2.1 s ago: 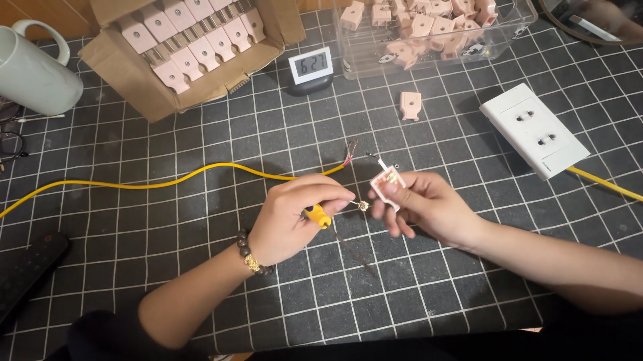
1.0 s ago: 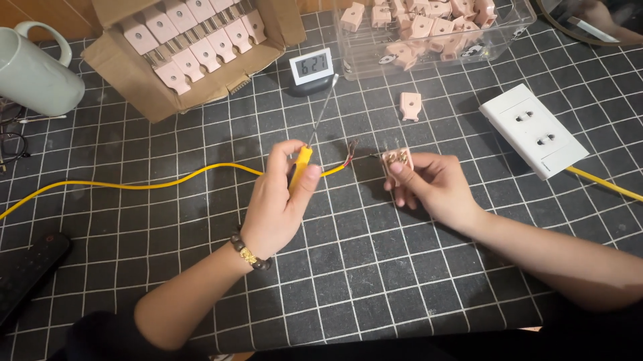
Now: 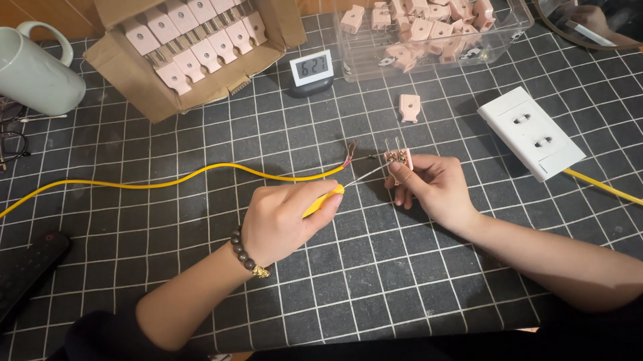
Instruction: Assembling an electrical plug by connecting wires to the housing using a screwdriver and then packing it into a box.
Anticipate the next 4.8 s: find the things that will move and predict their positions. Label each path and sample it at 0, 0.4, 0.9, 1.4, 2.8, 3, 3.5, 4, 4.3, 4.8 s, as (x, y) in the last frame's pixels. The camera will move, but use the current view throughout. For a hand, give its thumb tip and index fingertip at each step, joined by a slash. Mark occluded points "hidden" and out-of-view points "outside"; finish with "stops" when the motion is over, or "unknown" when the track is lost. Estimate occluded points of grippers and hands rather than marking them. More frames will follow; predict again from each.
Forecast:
yellow-handled screwdriver: (337, 191) (337, 191) (343, 196) (348, 190) (323, 176) (314, 163) stops
pink plug body with prongs: (399, 162) (399, 163) (394, 168) (395, 166) (418, 128) (416, 153) (376, 230) (390, 187) (380, 192) (375, 209)
pink plug cover: (409, 107) (409, 107) (409, 107) (409, 107) (413, 110) (421, 137) (355, 214) (359, 209) (368, 205) (368, 208)
metal plug prong: (390, 152) (390, 153) (384, 158) (386, 157) (406, 126) (403, 153) (394, 164) (384, 176) (372, 177) hidden
left hand: (337, 196)/(336, 188) (334, 194)/(332, 189) (344, 202)/(351, 197) (346, 206)/(353, 193) (313, 188)/(324, 184) (308, 179)/(319, 170) (315, 183)/(324, 167) (361, 228)/(363, 202) (365, 225)/(372, 202) (367, 227)/(378, 208)
right hand: (394, 166)/(385, 171) (394, 167)/(386, 172) (388, 169)/(384, 182) (389, 170)/(385, 186) (414, 129)/(406, 126) (413, 157)/(411, 160) (372, 230)/(361, 231) (385, 187)/(372, 190) (389, 187)/(364, 192) (371, 219)/(356, 203)

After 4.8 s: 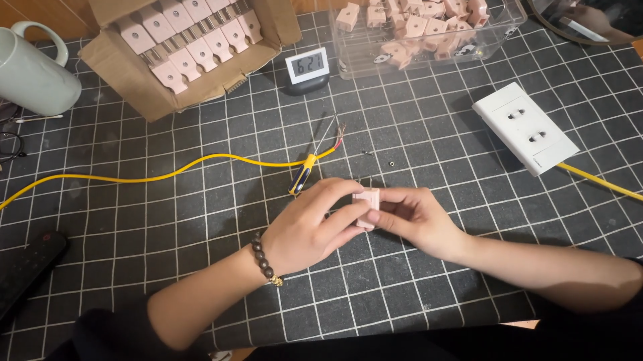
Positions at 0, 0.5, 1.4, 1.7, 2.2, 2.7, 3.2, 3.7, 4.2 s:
pink plug body with prongs: (370, 205) (383, 165) (384, 176) (368, 188) (375, 173) (362, 202) (359, 205) (356, 207) (347, 195)
pink plug cover: (363, 205) (383, 167) (383, 178) (367, 190) (375, 175) (360, 203) (356, 206) (353, 208) (344, 196)
small dark screw: (368, 152) (368, 152) (360, 190) (357, 202) (374, 176) hidden hidden hidden hidden
left hand: (362, 223)/(372, 204) (352, 207)/(352, 161) (345, 210)/(345, 205) (350, 207)/(351, 206) (340, 230)/(337, 219) (354, 213)/(357, 211) (357, 218)/(349, 169) (355, 217)/(351, 164) (344, 203)/(338, 156)
right hand: (366, 216)/(351, 200) (383, 170)/(379, 146) (375, 186)/(371, 172) (363, 205)/(356, 183) (370, 192)/(368, 174) (359, 225)/(356, 204) (359, 230)/(353, 207) (358, 230)/(353, 206) (374, 200)/(369, 196)

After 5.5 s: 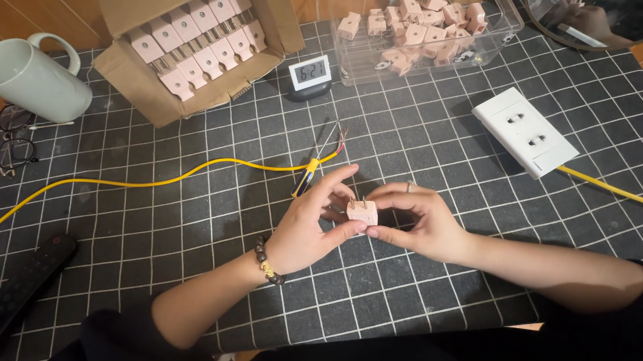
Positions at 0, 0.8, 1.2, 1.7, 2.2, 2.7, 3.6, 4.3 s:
yellow-handled screwdriver: (313, 164) (313, 164) (314, 162) (322, 176) (338, 189) (337, 186) (338, 189) (350, 182)
pink plug body with prongs: (363, 213) (396, 162) (401, 148) (398, 150) (396, 153) (394, 155) stops
pink plug cover: (360, 215) (396, 164) (401, 150) (398, 152) (396, 155) (393, 157) (386, 160) (388, 159)
yellow cable with stripped end: (184, 176) (184, 176) (184, 176) (187, 221) (187, 215) stops
left hand: (361, 225)/(354, 166) (320, 183)/(322, 156) (304, 185)/(312, 156) (324, 186)/(319, 175) (337, 200)/(330, 191) (333, 196)/(323, 187) (336, 200)/(341, 183) (340, 200)/(347, 190)
right hand: (370, 230)/(365, 212) (388, 174)/(388, 167) (392, 160)/(393, 150) (390, 163)/(391, 151) (388, 168)/(392, 156) (387, 171)/(391, 158) (379, 177)/(390, 163) (383, 173)/(393, 161)

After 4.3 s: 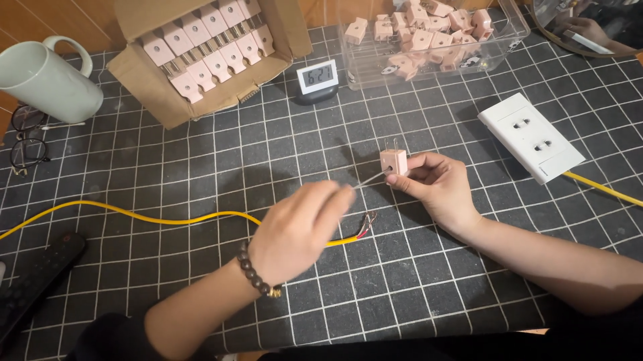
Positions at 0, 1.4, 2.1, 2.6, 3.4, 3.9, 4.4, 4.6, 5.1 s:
yellow-handled screwdriver: (352, 189) (342, 193) (335, 195) (336, 193) (339, 200) (344, 204) (344, 201) (332, 201) (338, 187)
pink plug body with prongs: (394, 163) (393, 163) (397, 165) (402, 163) (398, 165) (394, 168) (387, 170) (395, 164) (404, 155)
pink plug cover: (390, 165) (390, 165) (392, 168) (397, 166) (393, 168) (390, 171) (384, 173) (391, 166) (403, 157)
left hand: (342, 206)/(349, 197) (342, 206)/(341, 183) (331, 197)/(340, 188) (339, 198)/(351, 185) (344, 207)/(348, 195) (341, 200)/(360, 221) (340, 213)/(344, 198) (342, 209)/(337, 186) (333, 191)/(341, 188)
right hand: (385, 179)/(395, 167) (386, 178)/(394, 168) (388, 181)/(402, 169) (393, 180)/(411, 166) (391, 182)/(406, 170) (391, 188)/(402, 172) (379, 187)/(386, 175) (388, 177)/(395, 163) (395, 168)/(398, 157)

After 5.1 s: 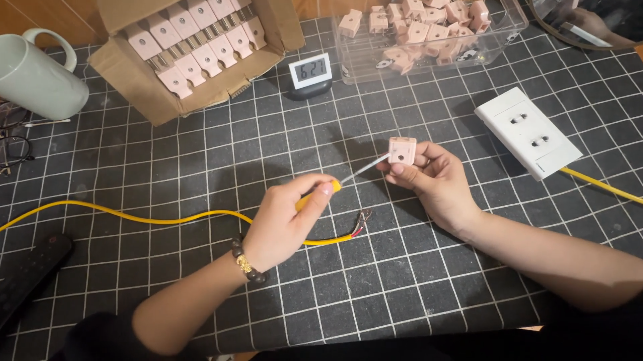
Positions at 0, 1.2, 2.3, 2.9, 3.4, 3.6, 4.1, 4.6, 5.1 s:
yellow-handled screwdriver: (334, 186) (344, 205) (337, 190) (339, 191) (348, 189) (341, 193) (346, 188) (346, 196) (344, 194)
pink plug body with prongs: (402, 152) (400, 165) (397, 160) (392, 161) stops
pink plug cover: (401, 154) (396, 168) (394, 162) (389, 163) stops
left hand: (329, 190)/(337, 186) (342, 216)/(342, 196) (335, 198)/(336, 189) (337, 202)/(344, 185) (339, 201)/(350, 193) (339, 204)/(344, 187) (341, 201)/(349, 194) (347, 208)/(355, 200) (343, 206)/(353, 195)
right hand: (393, 166)/(396, 154) (389, 180)/(402, 166) (384, 174)/(395, 164) (382, 177)/(393, 167) (382, 178)/(393, 169) stops

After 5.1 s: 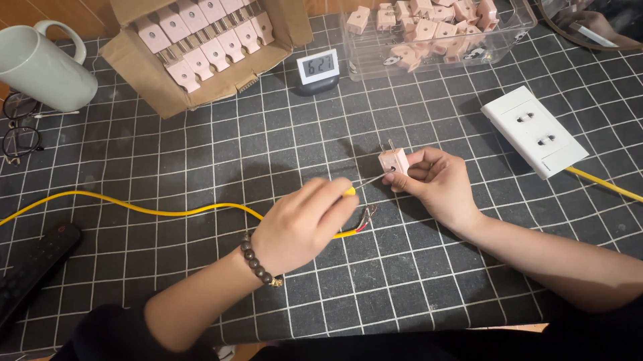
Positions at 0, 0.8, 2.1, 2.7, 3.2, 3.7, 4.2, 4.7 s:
yellow-handled screwdriver: (350, 191) (351, 193) (343, 191) (347, 189) (315, 178) stops
pink plug body with prongs: (394, 162) (392, 165) (391, 166) (392, 163) (386, 182) (337, 158) hidden hidden
pink plug cover: (391, 164) (389, 167) (388, 168) (390, 165) (384, 184) (337, 161) hidden hidden
left hand: (349, 202)/(359, 191) (349, 203)/(361, 201) (342, 199)/(350, 184) (344, 194)/(357, 193) (341, 192)/(346, 169) (323, 159)/(334, 155) (256, 30)/(254, 21) (249, 41)/outside
right hand: (383, 178)/(394, 167) (383, 180)/(393, 168) (382, 181)/(392, 169) (384, 178)/(393, 166) (376, 200)/(387, 177) (378, 204)/(378, 175) (382, 198)/(378, 187) (377, 233)/(361, 209)

